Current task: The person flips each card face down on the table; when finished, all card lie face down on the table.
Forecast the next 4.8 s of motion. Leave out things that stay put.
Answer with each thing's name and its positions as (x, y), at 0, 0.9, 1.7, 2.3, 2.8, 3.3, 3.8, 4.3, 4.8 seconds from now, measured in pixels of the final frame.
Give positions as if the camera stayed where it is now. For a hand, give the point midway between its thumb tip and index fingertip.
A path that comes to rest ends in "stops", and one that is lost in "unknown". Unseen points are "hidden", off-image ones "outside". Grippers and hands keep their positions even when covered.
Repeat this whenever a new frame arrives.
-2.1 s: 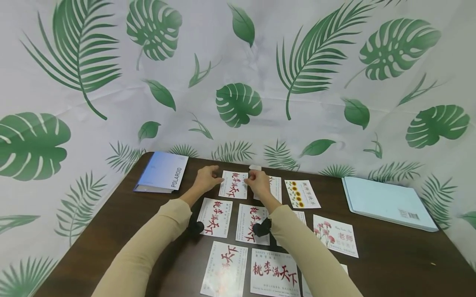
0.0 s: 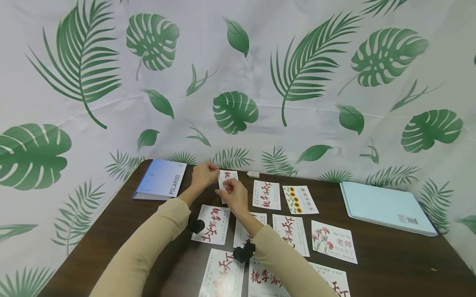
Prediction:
left hand: (219, 171) (221, 174) (216, 185) (216, 184) (216, 185) (221, 179) (252, 180) (255, 178) (258, 176)
right hand: (223, 187) (244, 177) (238, 191) (242, 186) (279, 185) (279, 185) (281, 183) (278, 185) (260, 189)

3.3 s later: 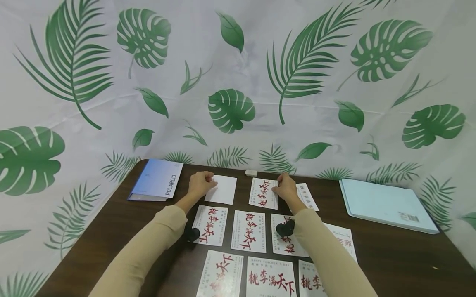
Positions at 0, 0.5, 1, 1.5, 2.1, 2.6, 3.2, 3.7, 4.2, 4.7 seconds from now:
white card with red calligraphy: (263, 193) (263, 192) (261, 194) (262, 189) (271, 192) (268, 184) (259, 194) stops
left hand: (218, 179) (250, 180) (253, 178) (256, 176) (265, 173) (257, 183) (249, 189) stops
right hand: (278, 184) (279, 182) (276, 184) (258, 189) (273, 184) (284, 184) (273, 196) (273, 197) (308, 183) (306, 186)

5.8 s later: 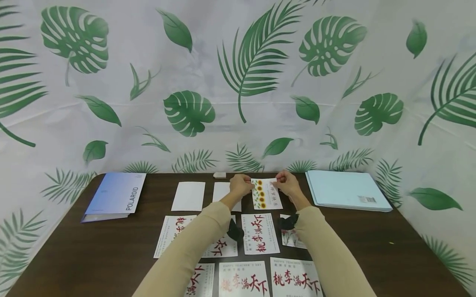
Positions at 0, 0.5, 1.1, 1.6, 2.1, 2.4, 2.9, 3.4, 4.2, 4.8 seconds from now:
sunflower card: (266, 194) (264, 192) (262, 187) (268, 185) (269, 179) (266, 183) (267, 193) stops
left hand: (255, 182) (254, 180) (256, 177) (261, 174) (260, 184) (256, 187) (257, 194) (256, 196) (253, 190) (196, 200)
right hand: (278, 181) (269, 186) (258, 193) (274, 184) (285, 179) (282, 186) (283, 195) (284, 197) (281, 193) (229, 201)

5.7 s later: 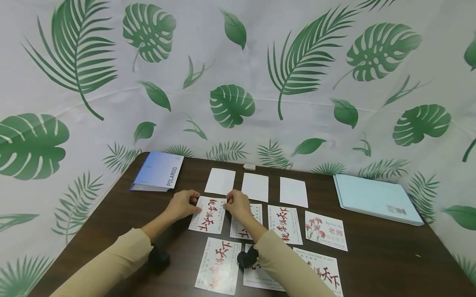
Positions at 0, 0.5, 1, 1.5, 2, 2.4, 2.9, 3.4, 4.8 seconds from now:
white card with red calligraphy: (208, 214) (207, 213) (204, 210) (212, 215) (217, 208) (209, 210) (205, 215) (205, 217) (210, 215)
left hand: (202, 204) (200, 200) (199, 193) (213, 190) (206, 203) (198, 205) (196, 208) (196, 210) (215, 201)
right hand: (228, 202) (227, 201) (211, 207) (210, 208) (231, 204) (225, 213) (223, 219) (234, 207) (258, 205)

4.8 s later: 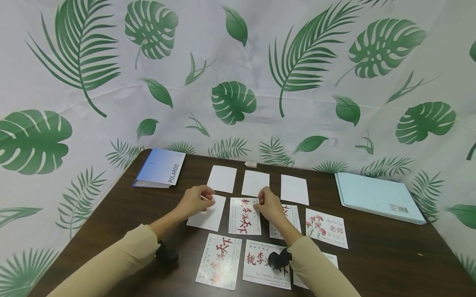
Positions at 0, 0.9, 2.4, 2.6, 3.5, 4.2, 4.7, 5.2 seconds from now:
white card with red calligraphy: (219, 261) (219, 261) (176, 276) (181, 278) stops
left hand: (216, 198) (233, 194) (237, 206) (234, 211) (233, 212) (233, 212) (250, 206) (272, 203)
right hand: (259, 202) (255, 202) (266, 209) (262, 214) (261, 217) (296, 207) (298, 209) (302, 208)

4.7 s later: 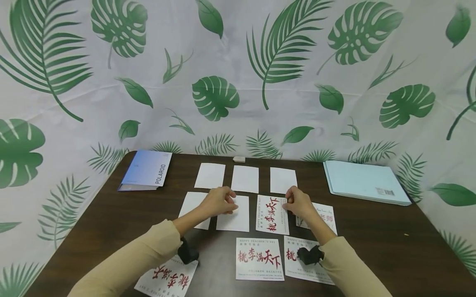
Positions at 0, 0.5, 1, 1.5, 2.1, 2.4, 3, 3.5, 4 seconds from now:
white card with red calligraphy: (271, 214) (272, 213) (272, 213) (269, 210) (276, 213) (283, 204) (274, 206) (273, 214) (275, 217)
left hand: (238, 202) (261, 197) (264, 196) (265, 194) (274, 191) (269, 196) (261, 209) (259, 217) (261, 218)
right hand: (287, 201) (290, 200) (291, 200) (266, 210) (277, 210) (292, 203) (290, 207) (287, 215) (320, 202)

